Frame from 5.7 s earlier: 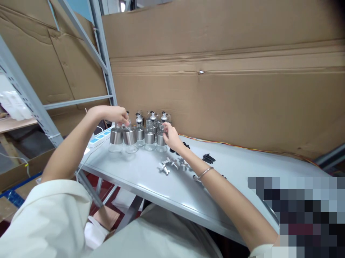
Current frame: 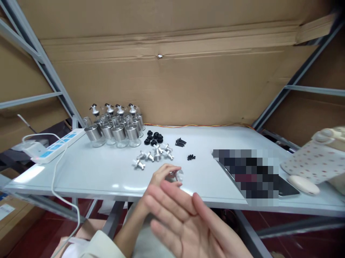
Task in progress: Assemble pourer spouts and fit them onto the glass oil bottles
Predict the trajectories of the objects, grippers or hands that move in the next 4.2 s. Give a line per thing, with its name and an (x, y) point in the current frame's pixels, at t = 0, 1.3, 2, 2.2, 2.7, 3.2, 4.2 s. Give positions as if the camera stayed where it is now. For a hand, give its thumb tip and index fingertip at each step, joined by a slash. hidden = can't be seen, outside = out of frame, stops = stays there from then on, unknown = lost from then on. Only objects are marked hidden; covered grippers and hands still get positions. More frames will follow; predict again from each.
left hand: (181, 183)/(182, 170) (175, 174)/(174, 163) (178, 178)/(176, 159) (179, 179)/(180, 167) (176, 175)/(180, 172) (178, 179)/(180, 168) (176, 178)/(178, 166)
right hand: (195, 191)/(161, 187) (184, 172)/(183, 183) (179, 177)/(181, 188) (179, 177)/(181, 189) (188, 166)/(185, 165) (190, 161)/(184, 154) (159, 137)/(160, 136)

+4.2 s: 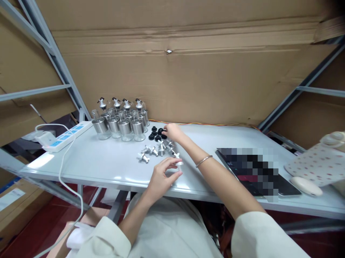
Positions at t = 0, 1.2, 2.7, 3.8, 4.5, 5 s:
silver pourer spout: (177, 165) (171, 158) (177, 161) (175, 161) (176, 165) (177, 164)
black ribbed stopper: (164, 130) (183, 165) (181, 164) (182, 167) (178, 171) (177, 169)
left hand: (180, 172)/(182, 161) (177, 164)/(175, 152) (178, 169)/(179, 155) (179, 169)/(188, 164) (185, 176)/(182, 171) (185, 175)/(181, 161)
right hand: (163, 133)/(165, 132) (184, 169)/(187, 166) (184, 167)/(181, 169) (188, 169)/(186, 163) unknown

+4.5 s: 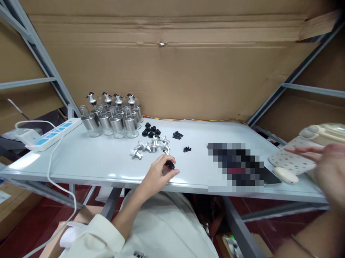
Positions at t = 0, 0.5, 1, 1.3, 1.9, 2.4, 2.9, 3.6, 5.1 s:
left hand: (178, 170)/(175, 165) (177, 170)/(174, 156) (181, 174)/(178, 165) (171, 163)/(170, 156) (163, 163)/(168, 150) (169, 167)/(171, 155) (171, 166)/(173, 158) (169, 170)/(172, 160) (171, 165)/(167, 149)

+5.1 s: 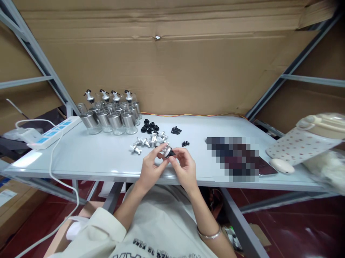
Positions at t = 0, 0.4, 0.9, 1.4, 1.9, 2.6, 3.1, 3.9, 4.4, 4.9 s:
silver pourer spout: (166, 150) (168, 150) (162, 153) (166, 155) (165, 158) (170, 157) (168, 154) (165, 162) (165, 164) (171, 167)
black ribbed stopper: (171, 153) (174, 152) (168, 155) (173, 155) (169, 158) (164, 156) (161, 155) (161, 163) (161, 164) (164, 159)
left hand: (169, 159)/(165, 143) (164, 152)/(166, 147) (161, 148)/(160, 160) (164, 155)/(165, 161) (162, 151)/(157, 166) (169, 161)/(165, 156) (169, 159)/(163, 151) (161, 153)/(158, 165) (160, 153)/(158, 167) (167, 158)/(163, 170)
right hand: (170, 157)/(172, 152) (172, 156)/(174, 150) (167, 159)/(168, 153) (170, 157)/(171, 159) (167, 161)/(165, 161) (172, 149)/(168, 164) (168, 154)/(172, 162) (167, 164)/(164, 165) (166, 163)/(163, 171) (170, 159)/(173, 173)

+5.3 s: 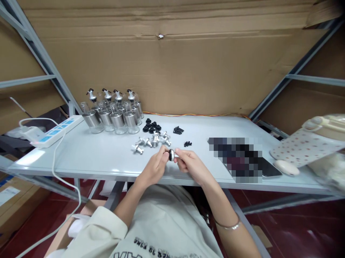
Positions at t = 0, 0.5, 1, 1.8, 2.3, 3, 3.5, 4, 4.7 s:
silver pourer spout: (173, 155) (171, 147) (173, 149) (169, 148) (166, 144) (170, 146) (171, 149) stops
black ribbed stopper: (169, 155) (169, 149) (173, 152) (165, 151) (159, 144) (164, 149) (166, 151) stops
left hand: (167, 151)/(169, 159) (165, 149)/(165, 157) (169, 154)/(167, 149) (167, 155)/(163, 149) (159, 147)/(159, 143) (166, 152)/(162, 149) (167, 155)/(162, 152) (167, 156)/(164, 153) (166, 155)/(165, 150)
right hand: (174, 148)/(175, 163) (170, 154)/(168, 146) (174, 154)/(172, 150) (173, 158)/(170, 147) (182, 162)/(178, 156) (177, 150)/(178, 150) (181, 151)/(184, 149) stops

